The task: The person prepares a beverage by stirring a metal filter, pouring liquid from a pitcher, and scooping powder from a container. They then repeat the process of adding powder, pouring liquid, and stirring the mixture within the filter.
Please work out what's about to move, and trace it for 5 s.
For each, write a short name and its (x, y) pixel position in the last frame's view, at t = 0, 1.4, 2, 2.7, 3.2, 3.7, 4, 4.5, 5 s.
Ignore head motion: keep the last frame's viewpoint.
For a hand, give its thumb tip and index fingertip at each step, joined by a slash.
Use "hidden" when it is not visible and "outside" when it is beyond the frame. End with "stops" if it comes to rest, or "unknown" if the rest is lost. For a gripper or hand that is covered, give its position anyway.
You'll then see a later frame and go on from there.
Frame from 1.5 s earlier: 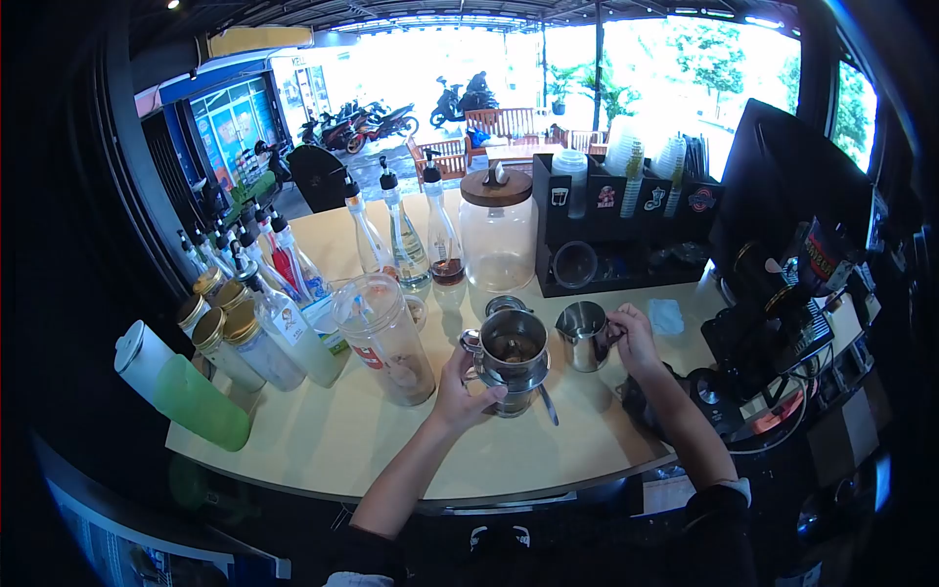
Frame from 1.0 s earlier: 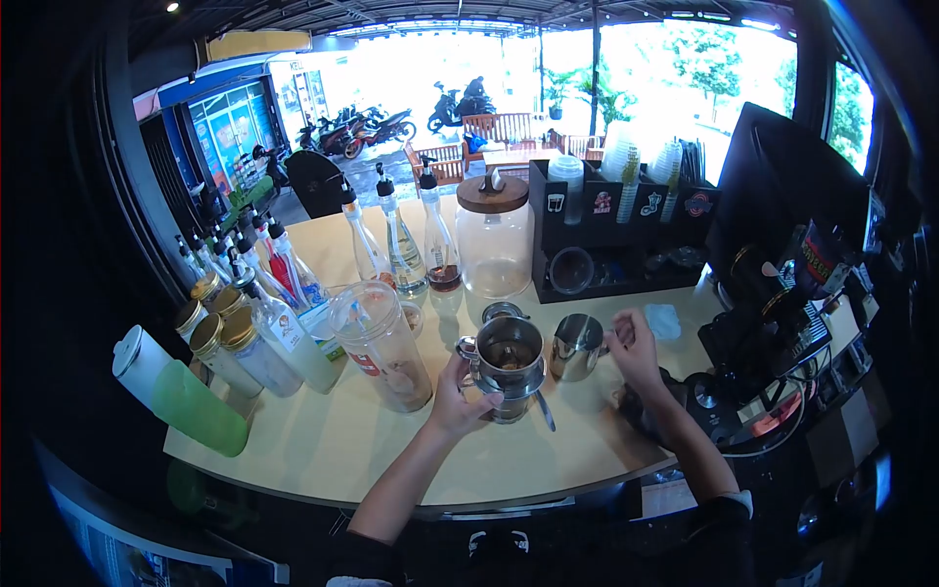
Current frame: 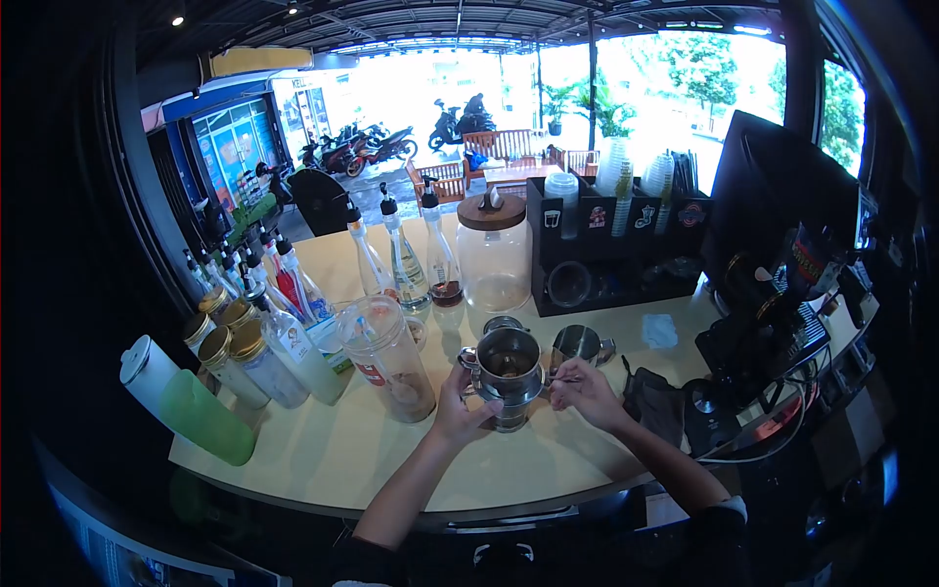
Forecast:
metal spoon: (556, 382) (521, 355) (534, 359) (530, 349) stops
right hand: (559, 377)/(558, 377) (540, 370)/(530, 358) (545, 368)/(538, 356) (541, 359)/(537, 347) (542, 352)/(534, 343) stops

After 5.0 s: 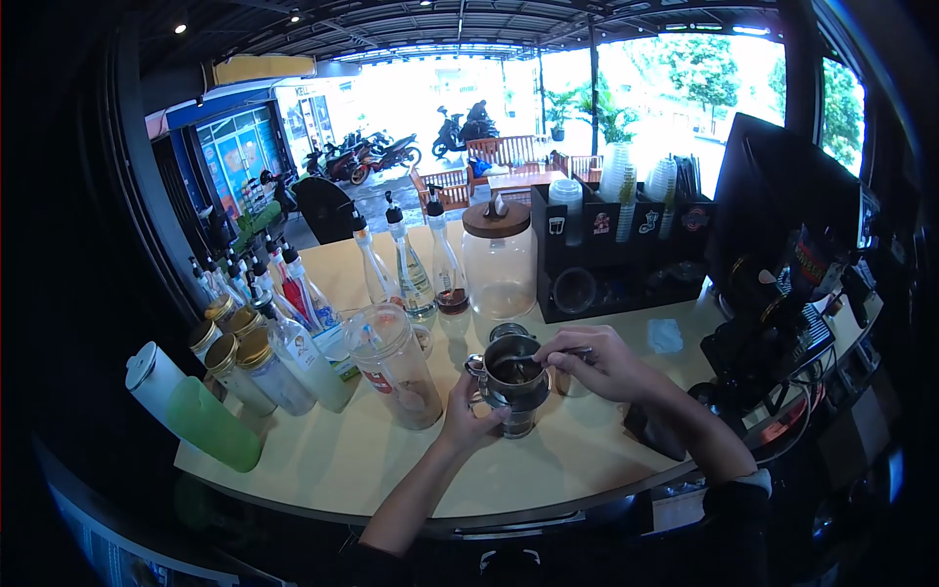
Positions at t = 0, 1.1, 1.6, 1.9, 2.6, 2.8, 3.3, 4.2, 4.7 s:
metal drip filter cup: (515, 371) (516, 372) (518, 372) (516, 371) (512, 367) (512, 360) (511, 346) (520, 350) (518, 351)
metal spoon: (543, 355) (540, 365) (537, 356) (541, 355) (540, 364) (543, 358) (558, 340) (559, 330) (562, 334)
left hand: (511, 406)/(493, 356) (512, 406)/(498, 359) (514, 406)/(496, 357) (510, 408)/(484, 350) (531, 386)/(490, 337) (526, 385)/(494, 326) (514, 381)/(500, 310) (520, 385)/(515, 314) (517, 386)/(514, 315)
right hand: (550, 356)/(542, 353) (549, 368)/(539, 362) (547, 370)/(532, 352) (550, 366)/(543, 353) (547, 365)/(537, 356) (553, 360)/(540, 349) (565, 340)/(548, 336) (570, 318)/(554, 324) (571, 324)/(559, 329)

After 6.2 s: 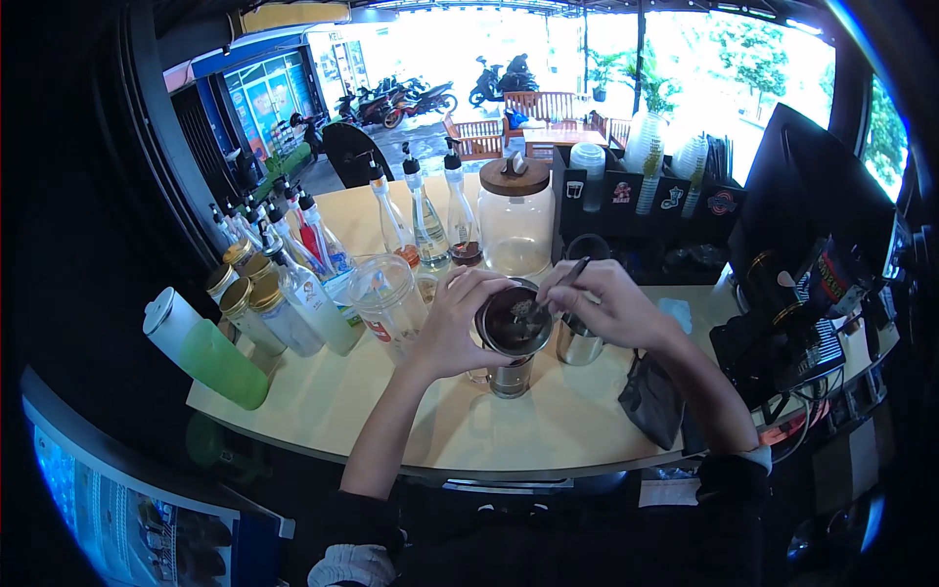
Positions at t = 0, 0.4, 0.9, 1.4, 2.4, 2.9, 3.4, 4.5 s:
metal spoon: (553, 293) (549, 292) (565, 269) (541, 333) (539, 346) (540, 354) (541, 357) (557, 330)
left hand: (512, 351)/(511, 279) (514, 353)/(519, 284) (507, 348)/(494, 279) (520, 344)/(505, 280) (528, 343)/(509, 283) (538, 343)/(516, 285) (528, 343)/(515, 287) (511, 356)/(501, 285)
right hand: (552, 292)/(543, 290) (550, 286)/(544, 289) (576, 252)/(567, 259) (554, 354)/(543, 332) (552, 365)/(544, 347) (552, 362)/(545, 347) (549, 375)/(540, 360) (569, 336)/(550, 333)

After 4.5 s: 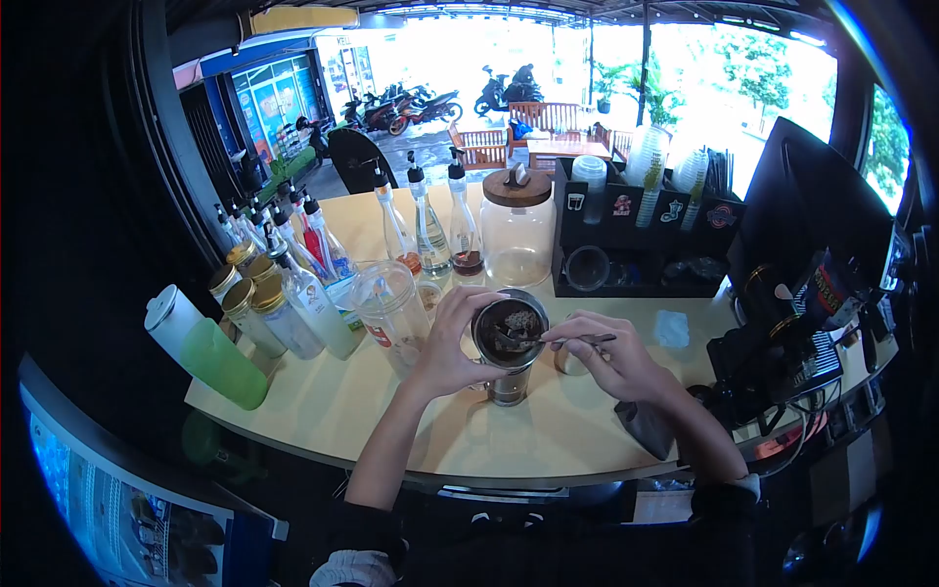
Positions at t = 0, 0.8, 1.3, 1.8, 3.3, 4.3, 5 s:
metal spoon: (555, 339) (545, 323) (511, 320) (517, 313) (546, 306) (567, 298) (550, 307)
left hand: (509, 364)/(500, 294) (509, 365)/(520, 297) (506, 368)/(508, 297) (506, 366)/(510, 299) (516, 358)/(489, 296) (517, 357)/(490, 293) (522, 360)/(498, 288)
right hand: (565, 344)/(547, 341) (551, 320)/(543, 318) (516, 325)/(520, 320) (514, 314)/(521, 307) (549, 294)/(539, 303) (590, 275)/(575, 285) (551, 298)/(545, 305)

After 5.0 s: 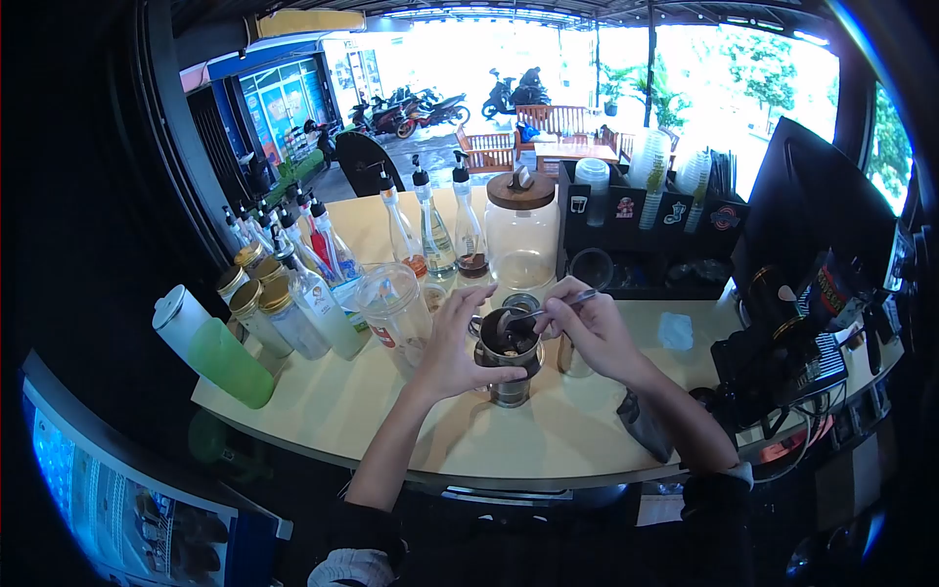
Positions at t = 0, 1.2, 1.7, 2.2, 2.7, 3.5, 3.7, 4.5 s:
metal spoon: (550, 308) (465, 307) (467, 310) (470, 311) (462, 310) (462, 315) (464, 316) (473, 317)
small steel pitcher: (577, 354) (592, 337) (564, 293) (539, 289) (537, 291) (521, 287) (528, 283) (552, 291)
left hand: (523, 360)/(499, 290) (473, 307)/(474, 296) (471, 306)/(473, 295) (474, 310)/(476, 299) (469, 306)/(470, 297) (463, 310)/(465, 299) unknown
right hand: (551, 299)/(545, 306) (618, 320)/(617, 325) (590, 265)/(598, 271) (552, 267)/(569, 264) (551, 273)/(571, 267) (537, 268)/(557, 261) (541, 266)/(561, 259) (570, 269)/(592, 265)

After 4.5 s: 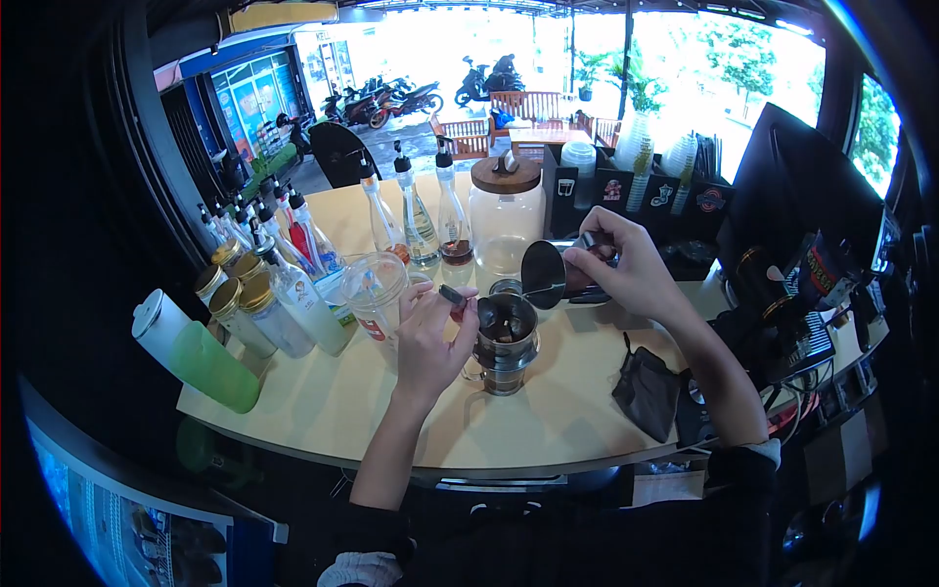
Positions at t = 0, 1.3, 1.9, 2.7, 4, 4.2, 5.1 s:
metal drip filter cup: (506, 330) (506, 330) (503, 326) (504, 325) stops
metal spoon: (469, 305) (489, 311) (518, 324) (517, 325) (542, 293) (529, 291) (518, 283)
small steel pitcher: (559, 274) (595, 322) stops
left hand: (470, 301)/(473, 288) (506, 303)/(508, 293) (525, 350)/(495, 284) (526, 349)/(491, 294) (502, 347)/(502, 274) (501, 346)/(510, 275) (501, 353)/(504, 280)
right hand: (569, 252)/(591, 247) (584, 301)/(582, 257) (526, 329)/(521, 311) (534, 340)/(521, 320) (555, 283)/(536, 289) (534, 284)/(522, 292) (510, 266)/(520, 281)

